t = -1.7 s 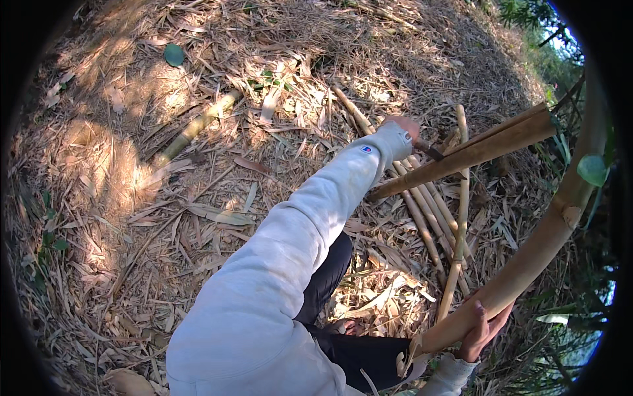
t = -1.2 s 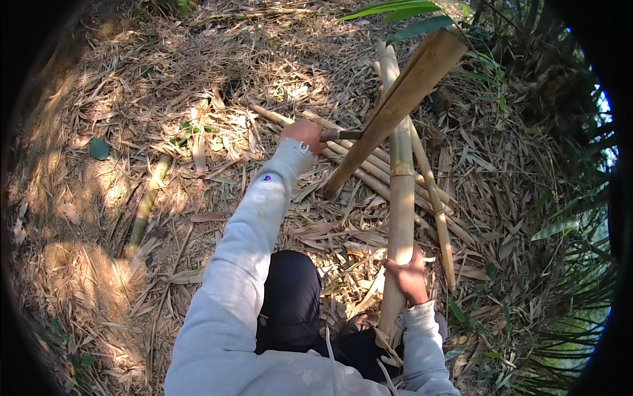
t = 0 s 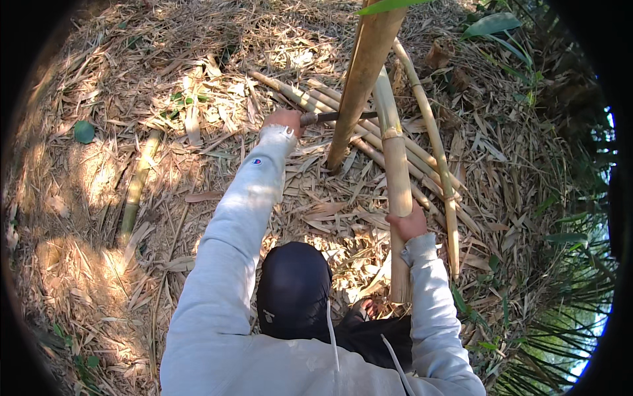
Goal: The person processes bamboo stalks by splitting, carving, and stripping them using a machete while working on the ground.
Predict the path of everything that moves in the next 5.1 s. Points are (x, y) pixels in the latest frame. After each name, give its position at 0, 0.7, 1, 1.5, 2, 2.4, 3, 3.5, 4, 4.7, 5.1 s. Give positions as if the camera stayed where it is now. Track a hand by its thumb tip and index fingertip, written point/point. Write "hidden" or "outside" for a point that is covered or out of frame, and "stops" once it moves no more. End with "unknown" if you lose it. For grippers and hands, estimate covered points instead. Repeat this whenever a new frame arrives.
machete with wooden handle: (328, 117) (310, 130) (311, 137) (312, 138) (299, 156) (310, 147) (311, 147) (311, 153) (331, 151) (312, 163) (317, 175)
thick pale bamboo pole: (395, 158) (449, 120) (383, 169) (511, 154) (379, 182) (499, 163) (391, 157) (452, 129) (385, 169) (358, 177) (367, 186)
wide brown split bamboo stalk: (362, 74) (353, 102) (352, 82) (342, 102) (344, 105) (340, 116) (341, 108) (329, 127) (340, 112) (352, 102) (337, 106)
flat pale bamboo strip: hidden hidden hidden hidden hidden hidden hidden hidden hidden (331, 89) (319, 93)
left hand: (300, 135)/(295, 129) (295, 145)/(293, 143) (294, 155)/(289, 150) (294, 155)/(289, 152) (285, 157)/(285, 160) (291, 156)/(290, 158) (291, 154)/(290, 154) (292, 156)/(289, 155) (305, 169)/(299, 165) (306, 181)/(301, 177) (301, 198)/(296, 194)
right hand: (386, 223)/(397, 208) (390, 178)/(415, 160) (374, 213)/(386, 202) (483, 113)/(504, 112) (361, 210)/(372, 200) (462, 131)/(481, 123) (381, 206)/(398, 186) (394, 167)/(417, 149) (374, 215)/(393, 199) (365, 219)/(381, 200) (375, 235)/(389, 220)

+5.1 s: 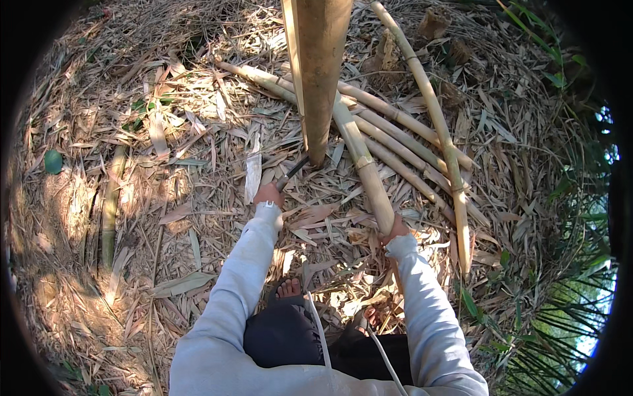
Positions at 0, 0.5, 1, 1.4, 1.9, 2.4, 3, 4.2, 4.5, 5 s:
machete with wooden handle: (295, 169) (300, 171) (299, 180) (291, 190) (278, 213) (276, 217) (287, 215) stops
thick pale bamboo pole: (366, 168) (373, 157) stops
wide brown split bamboo stalk: (320, 69) (339, 70) (309, 125) (315, 250) (286, 159) (308, 75) (343, 100) (344, 183) (302, 202) (304, 154)
flat pale bamboo strip: (293, 54) (256, 82) (256, 82) (256, 82) (256, 82) (256, 82) (256, 82) (234, 185) (218, 215) (216, 235)
left hand: (282, 193)/(276, 189) (285, 199)/(282, 197) (277, 211)/(271, 210) (269, 228)/(263, 231) (256, 251)/(251, 251) (252, 246)/(246, 248) (280, 109)/(271, 109) (217, 255)/(212, 247) (205, 277)/(201, 269) (285, 199)/(261, 163)
right hand: (379, 237)/(396, 216) (314, 141)/(382, 97) (275, 121)/(301, 102) (297, 229)/(321, 230) (258, 149)/(283, 135) (298, 54)/(313, 43) (342, 82)/(365, 68) (317, 167)/(345, 160) (299, 177)/(322, 175) (275, 136)/(298, 123)

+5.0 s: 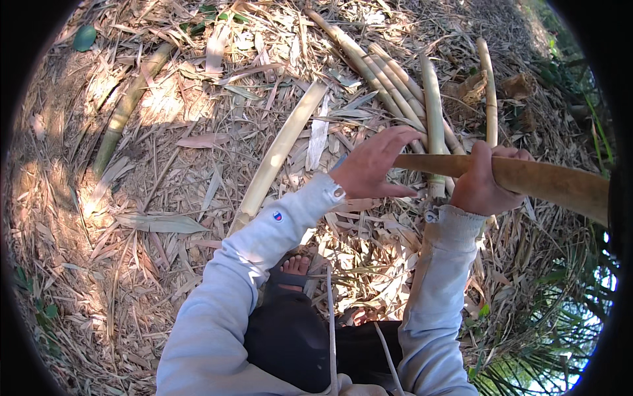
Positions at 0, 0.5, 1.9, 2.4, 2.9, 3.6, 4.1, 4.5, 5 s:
machete with wooden handle: (338, 163) (338, 163) (338, 163) (338, 163) (338, 163) (357, 217) (458, 267) hidden hidden
wide brown split bamboo stalk: (500, 172) (445, 220) (532, 262) hidden hidden hidden hidden hidden hidden
left hand: (410, 189)/(413, 140) (422, 218)/(419, 186) (513, 280)/(551, 229) unknown
right hand: (480, 137)/(506, 143) (453, 211)/(481, 225) unknown

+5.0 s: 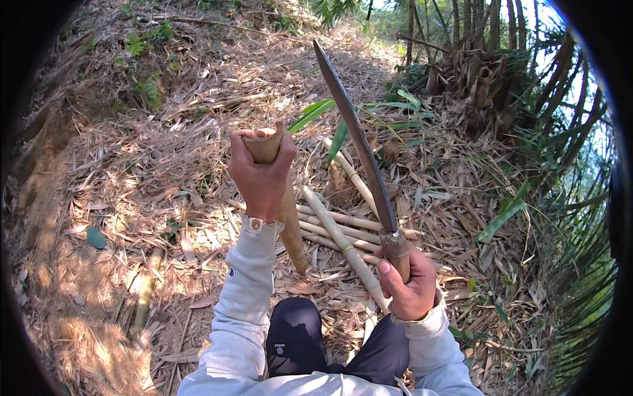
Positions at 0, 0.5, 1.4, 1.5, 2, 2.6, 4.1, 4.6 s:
machete with wooden handle: (371, 173) (377, 147) (405, 159) (389, 145) (306, 135) (309, 135) (241, 161) (247, 148)
wide brown split bamboo stalk: (288, 216) (269, 184) (280, 196) (287, 196) (287, 184) (290, 172) (260, 185) (284, 176)
left hand: (286, 133)/(260, 137) (270, 100)/(240, 101) (291, 132)/(268, 133) (302, 132)/(278, 132) (307, 140)/(283, 114) (271, 137)/(255, 131) (214, 218)/(226, 227) (217, 184)/(219, 198)
right hand: (381, 265)/(379, 254) (369, 247)/(367, 231) (396, 220)/(385, 216) (378, 217)/(366, 211) (310, 198)/(308, 199) (297, 181)/(299, 189) (248, 181)/(260, 165) (273, 169)/(288, 159)

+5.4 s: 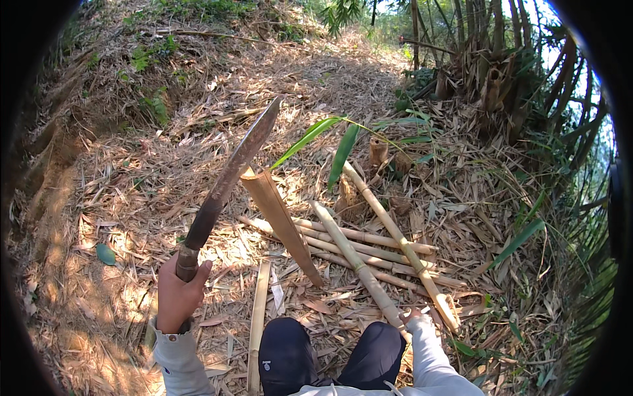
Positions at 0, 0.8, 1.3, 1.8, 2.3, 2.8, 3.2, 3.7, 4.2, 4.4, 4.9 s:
machete with wooden handle: (226, 186) (247, 184) (241, 183) (240, 177) (234, 189) (203, 193) (211, 196) (211, 205) (217, 194) (222, 195) (228, 217)
thick pale bamboo pole: (358, 265) (379, 273) (363, 263) (455, 93) (526, 48) (288, 209) (194, 297) (511, 176) (560, 74) (352, 144) (412, 132)
wide brown split bamboo stalk: (281, 223) (308, 225) (290, 221) (282, 223) (278, 232) (251, 241) (252, 244) (254, 257) (259, 256) stops
left hand: (216, 260)/(206, 266) (240, 280)/(234, 288) (234, 255)/(227, 260) (232, 250)/(225, 252) (222, 246)/(212, 246) (201, 250)/(193, 254) (202, 242)/(194, 261) (203, 245)/(199, 266) (205, 235)/(200, 252) (210, 240)/(203, 259) (217, 249)/(213, 264)
right hand: (406, 313)/(420, 304) (390, 322)/(400, 316) (408, 323)/(420, 311) (434, 258)/(459, 232) (494, 189)/(524, 143) (430, 286)/(438, 245) (365, 352)/(382, 324) (427, 278)/(483, 236) (498, 179)/(554, 105) (425, 275)/(432, 195) (427, 284)/(453, 199)

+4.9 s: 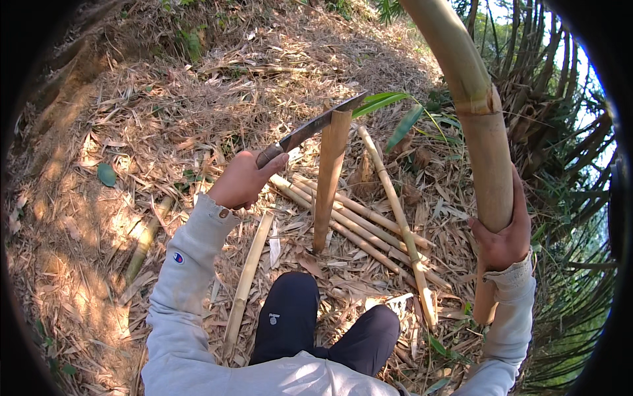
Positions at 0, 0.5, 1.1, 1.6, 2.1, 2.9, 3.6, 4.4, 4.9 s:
machete with wooden handle: (307, 132) (304, 150) (300, 158) (296, 180) (295, 180) (293, 225) (289, 229) (284, 231) (291, 234)
thick pale bamboo pole: (482, 114) (411, 168) (473, 114) (360, 256) (478, 118) (371, 165) (335, 205) (338, 190) (322, 226)
wide brown split bamboo stalk: (328, 176) (326, 176) (319, 176) (317, 169) (318, 168) (315, 176) (313, 172) (299, 169) (302, 183)
left hand: (286, 158)/(270, 176) (288, 177)/(275, 190) (287, 185)/(278, 192) (285, 204)/(279, 207) (287, 205)/(279, 208) (290, 240)/(281, 239) (285, 244)/(278, 245) (282, 245)/(276, 246) (291, 251)/(282, 256)
right hand: (476, 223)/(503, 164) (435, 254)/(449, 209) (445, 188)/(477, 147) (382, 303)/(393, 271) (444, 171)/(478, 138) (382, 235)/(397, 197) (348, 256)/(357, 226) (342, 243)/(358, 215) (340, 272)/(348, 247)

